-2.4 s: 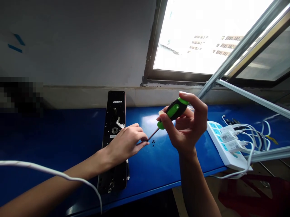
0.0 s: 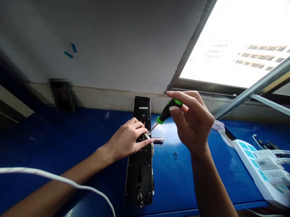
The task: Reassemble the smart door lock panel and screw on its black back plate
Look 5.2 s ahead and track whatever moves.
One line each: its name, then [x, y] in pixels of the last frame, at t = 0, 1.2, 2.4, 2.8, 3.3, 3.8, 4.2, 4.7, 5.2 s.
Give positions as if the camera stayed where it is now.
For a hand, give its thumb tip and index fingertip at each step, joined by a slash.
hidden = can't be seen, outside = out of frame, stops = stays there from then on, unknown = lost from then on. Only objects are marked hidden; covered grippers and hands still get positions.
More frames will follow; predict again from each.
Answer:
green and black screwdriver: [166, 113] [201, 142] [232, 181] [223, 192] [213, 185] [201, 180] [197, 188] [187, 191] [197, 213]
black smart door lock panel: [140, 147] [140, 147] [140, 147] [141, 146] [142, 141] [144, 135] stops
small black screw: hidden [189, 162] [162, 187] outside [173, 216] [170, 208] [165, 213] [165, 210] outside
left hand: [153, 141]/[149, 135] [174, 166]/[169, 160] [159, 179]/[158, 176] [145, 212]/[149, 160] [151, 205]/[152, 160] [154, 190]/[155, 159] [157, 186]/[156, 160] [156, 185]/[157, 170] [157, 185]/[158, 173]
right hand: [169, 110]/[170, 92] [191, 142]/[201, 127] unknown

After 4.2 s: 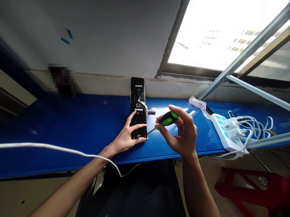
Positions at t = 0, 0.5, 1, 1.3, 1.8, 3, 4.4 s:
green and black screwdriver: [164, 121] [159, 124] [161, 126] [160, 127] [160, 123] [158, 125] [158, 123]
left hand: [147, 140]/[146, 126] [147, 140]/[147, 132] stops
right hand: [157, 127]/[169, 107] [152, 130]/[162, 112] [164, 126]/[164, 115] [161, 127]/[164, 116] [167, 123]/[161, 108] [161, 125]/[161, 113] [163, 124]/[158, 110]

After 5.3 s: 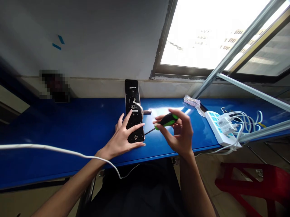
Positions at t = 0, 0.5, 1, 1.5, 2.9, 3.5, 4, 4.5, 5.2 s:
green and black screwdriver: [164, 122] [181, 117] [188, 118] [180, 117] [122, 128] [127, 128] [125, 125] [125, 128] [125, 128]
small black screw: hidden [163, 125] [162, 124] [145, 127] hidden [125, 139] stops
left hand: [143, 143]/[144, 125] [157, 127]/[161, 124] [158, 127]/[161, 125] [146, 129]/[148, 129] [129, 141]/[130, 133] [131, 140]/[130, 123] [131, 140]/[132, 126] stops
right hand: [158, 127]/[170, 109] [177, 118]/[187, 108] [180, 119]/[196, 108] [170, 118]/[195, 106] [128, 130]/[117, 114] [132, 126]/[126, 114] [134, 124]/[122, 111] [131, 128]/[123, 116] [131, 129]/[123, 115]

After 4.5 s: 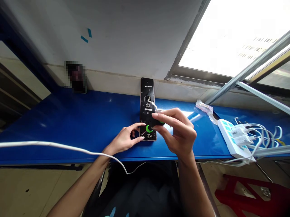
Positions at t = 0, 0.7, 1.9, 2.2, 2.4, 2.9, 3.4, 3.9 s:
green and black screwdriver: [153, 125] [153, 125] [149, 124] [151, 124] [164, 121] [202, 121] [198, 120] [205, 115]
left hand: [144, 137]/[145, 124] [144, 138]/[145, 125] [145, 137]/[144, 127] [146, 138]/[146, 125] [147, 140]/[149, 121] [171, 121]/[173, 119] [168, 127]/[170, 128] [172, 123]/[171, 124]
right hand: [155, 126]/[156, 114] [155, 127]/[156, 113] [148, 129]/[145, 118] [147, 129]/[147, 115] [156, 126]/[170, 108] [193, 120]/[213, 112] [191, 119]/[208, 112] [193, 116]/[219, 107]

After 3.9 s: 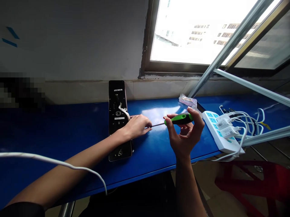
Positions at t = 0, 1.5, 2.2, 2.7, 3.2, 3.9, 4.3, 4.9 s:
green and black screwdriver: [177, 120] [135, 112] [113, 107] [101, 114] [86, 120] [84, 120] [85, 120] [86, 120]
small black screw: [151, 126] [114, 128] [103, 128] [100, 133] [91, 135] [67, 139] [68, 140] [69, 140]
left hand: [151, 129]/[151, 129] [120, 130]/[122, 129] [112, 130]/[113, 129] [108, 139]/[113, 134] [106, 140]/[111, 135] [111, 140]/[115, 127] stops
right hand: [166, 120]/[188, 109] [128, 116]/[139, 95] [111, 116]/[107, 89] [102, 127]/[89, 97] [94, 129]/[73, 103] [94, 120]/[76, 104] [100, 115]/[78, 101] [94, 122]/[81, 103]

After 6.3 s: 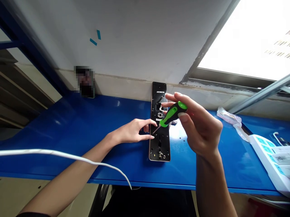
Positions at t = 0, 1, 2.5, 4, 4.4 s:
green and black screwdriver: [170, 116] [171, 120] [220, 129] [196, 97] [191, 102]
small black screw: hidden hidden [200, 140] [165, 123] [175, 119]
left hand: [154, 139]/[157, 128] [154, 139]/[157, 128] [184, 138]/[184, 136] [164, 129]/[163, 126] [167, 131]/[167, 124]
right hand: [177, 119]/[179, 98] [174, 121]/[175, 104] [208, 131]/[230, 114] [183, 109]/[213, 75] [180, 113]/[201, 87]

